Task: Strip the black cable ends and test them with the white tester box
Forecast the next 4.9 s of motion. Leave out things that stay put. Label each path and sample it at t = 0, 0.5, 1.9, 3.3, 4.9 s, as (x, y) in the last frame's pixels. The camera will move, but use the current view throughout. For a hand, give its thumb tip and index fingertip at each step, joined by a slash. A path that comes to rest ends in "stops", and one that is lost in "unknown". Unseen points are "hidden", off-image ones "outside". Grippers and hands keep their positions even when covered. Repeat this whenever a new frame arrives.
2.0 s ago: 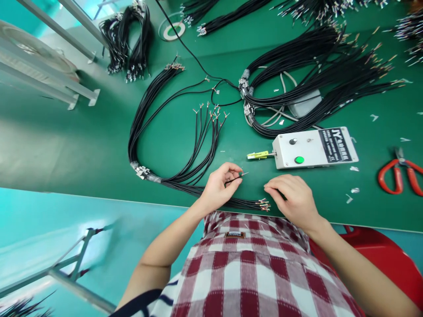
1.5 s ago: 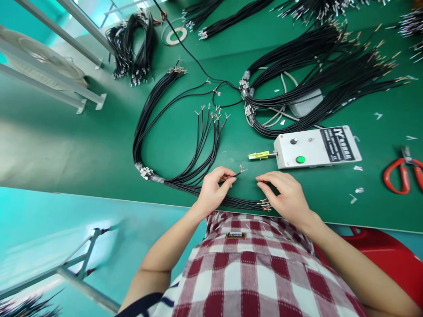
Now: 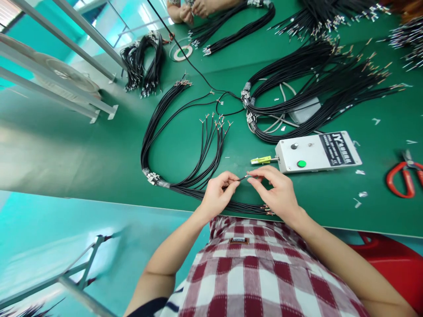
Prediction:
black cable: (239, 180) (239, 179) (220, 148) hidden hidden
left hand: (240, 182)/(239, 184) (237, 181)/(239, 183) (229, 159)/(228, 154) (265, 183)/(261, 182) (253, 181)/(255, 168)
right hand: (251, 178)/(249, 175) (262, 178)/(260, 180) (285, 192)/(278, 192) (259, 220)/(253, 219) unknown

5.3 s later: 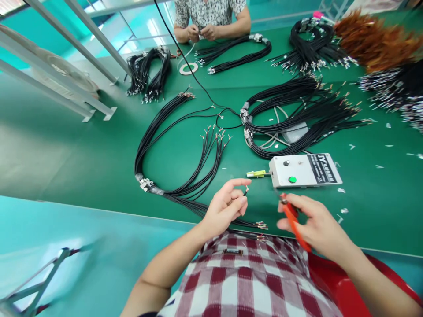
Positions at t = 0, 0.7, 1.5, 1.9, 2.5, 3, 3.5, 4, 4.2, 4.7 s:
red-handled scissors: (293, 220) (268, 205) (380, 201) stops
black cable: (242, 195) (241, 198) (241, 195) (245, 197) (251, 199) (250, 196) (249, 197) (249, 195) stops
left hand: (249, 197)/(250, 183) (246, 200)/(248, 185) (246, 197)/(242, 196) (256, 197)/(248, 198) (258, 199)/(255, 204) (258, 198)/(247, 200) (261, 198)/(249, 201) (258, 197)/(248, 199) (258, 196)/(248, 199) (255, 195)/(245, 197)
right hand: (277, 218)/(282, 214) (260, 206)/(275, 205) (396, 193)/(350, 198) unknown

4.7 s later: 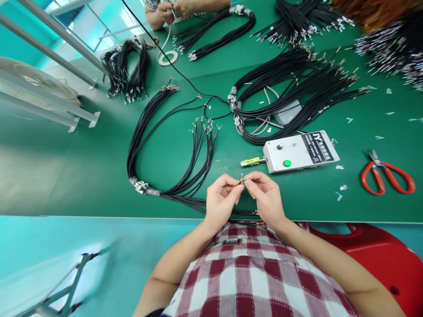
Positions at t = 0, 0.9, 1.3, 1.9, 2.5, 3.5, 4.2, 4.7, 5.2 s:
black cable: (239, 183) (242, 184) (244, 180) (243, 180) (239, 181) (233, 166) (237, 165) (227, 166) (230, 174)
left hand: (246, 184)/(237, 187) (251, 186)/(251, 176) (252, 180)/(247, 180) (249, 176)/(244, 180) (245, 177)/(241, 181) (243, 162)/(235, 167) (243, 162)/(237, 165) (234, 161)/(228, 165) (238, 167)/(235, 169)
right hand: (245, 181)/(245, 180) (247, 183)/(247, 187) (250, 182)/(251, 187) (256, 184)/(253, 179) (253, 180)/(252, 180) (257, 159)/(257, 164) (269, 163)/(267, 157) (295, 174)/(292, 175) (270, 195)/(265, 194)

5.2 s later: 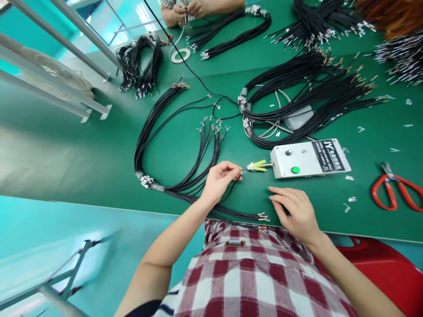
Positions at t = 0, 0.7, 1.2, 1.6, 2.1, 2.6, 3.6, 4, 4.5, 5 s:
black cable: hidden hidden (243, 211) (243, 210) (251, 190) (249, 187) (252, 187) (248, 187) (245, 184) (244, 182)
left hand: (245, 171)/(241, 172) (243, 213)/(243, 219) (245, 213)/(243, 213) (240, 211)/(243, 212) (256, 191)/(254, 193) (252, 191)/(251, 192) (261, 188)/(259, 186) (250, 186)/(252, 188) (248, 181)/(247, 184) (246, 181)/(248, 185)
right hand: (275, 201)/(270, 199) (275, 198)/(271, 195) (275, 196)/(272, 193) (275, 194)/(269, 191) (262, 196)/(259, 187) (256, 188)/(255, 191) (254, 190)/(256, 192) (260, 187)/(257, 189) (255, 181)/(257, 183) (253, 180)/(253, 183)

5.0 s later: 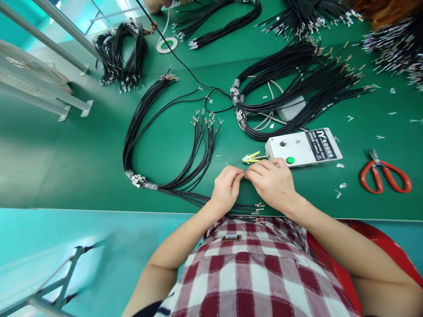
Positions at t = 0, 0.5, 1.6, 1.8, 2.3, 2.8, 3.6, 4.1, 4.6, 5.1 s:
black cable: (240, 174) (235, 164) (237, 161) (238, 161) (232, 165) (239, 181) (241, 176) hidden hidden hidden
black cable: hidden hidden hidden hidden hidden hidden hidden (238, 197) (245, 184) (245, 182)
left hand: (242, 173)/(245, 177) (241, 161)/(236, 165) (240, 158)/(239, 161) (240, 158)/(240, 162) (237, 162)/(233, 161) (249, 184)/(244, 177) (244, 180)/(239, 184) (232, 170)/(229, 165) (251, 184)/(250, 183) (252, 182)/(248, 184)
right hand: (249, 172)/(249, 176) (258, 156)/(254, 156) (260, 160)/(256, 155) (296, 166)/(290, 163) (295, 175)/(290, 171) (249, 176)/(251, 178) (263, 171)/(262, 174) (274, 179)/(271, 179) (254, 209)/(245, 208) (251, 178)/(251, 178)

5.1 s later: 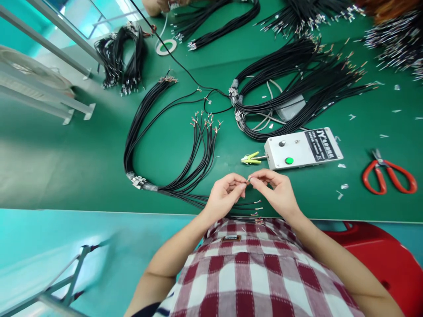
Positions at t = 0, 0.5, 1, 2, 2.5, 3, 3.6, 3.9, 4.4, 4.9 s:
black cable: (243, 183) (239, 180) (240, 182) (235, 170) (235, 162) (236, 162) (225, 162) (175, 140) hidden hidden
black cable: hidden hidden hidden hidden hidden hidden hidden (237, 185) (249, 186) (243, 181)
left hand: (250, 183)/(246, 185) (244, 179)/(241, 174) (248, 183)/(249, 174) (238, 168)/(239, 170) (240, 158)/(238, 161) (238, 158)/(239, 161) (231, 158)/(228, 161) (161, 126)/(160, 127) (251, 185)/(253, 187) (244, 183)/(249, 184)
right hand: (249, 179)/(249, 179) (246, 177)/(245, 176) (242, 181)/(243, 183) (248, 167)/(247, 163) (253, 158)/(253, 157) (273, 162)/(270, 154) (288, 174)/(285, 170) (276, 191)/(272, 186) (272, 184)/(265, 180) (255, 181)/(252, 177)

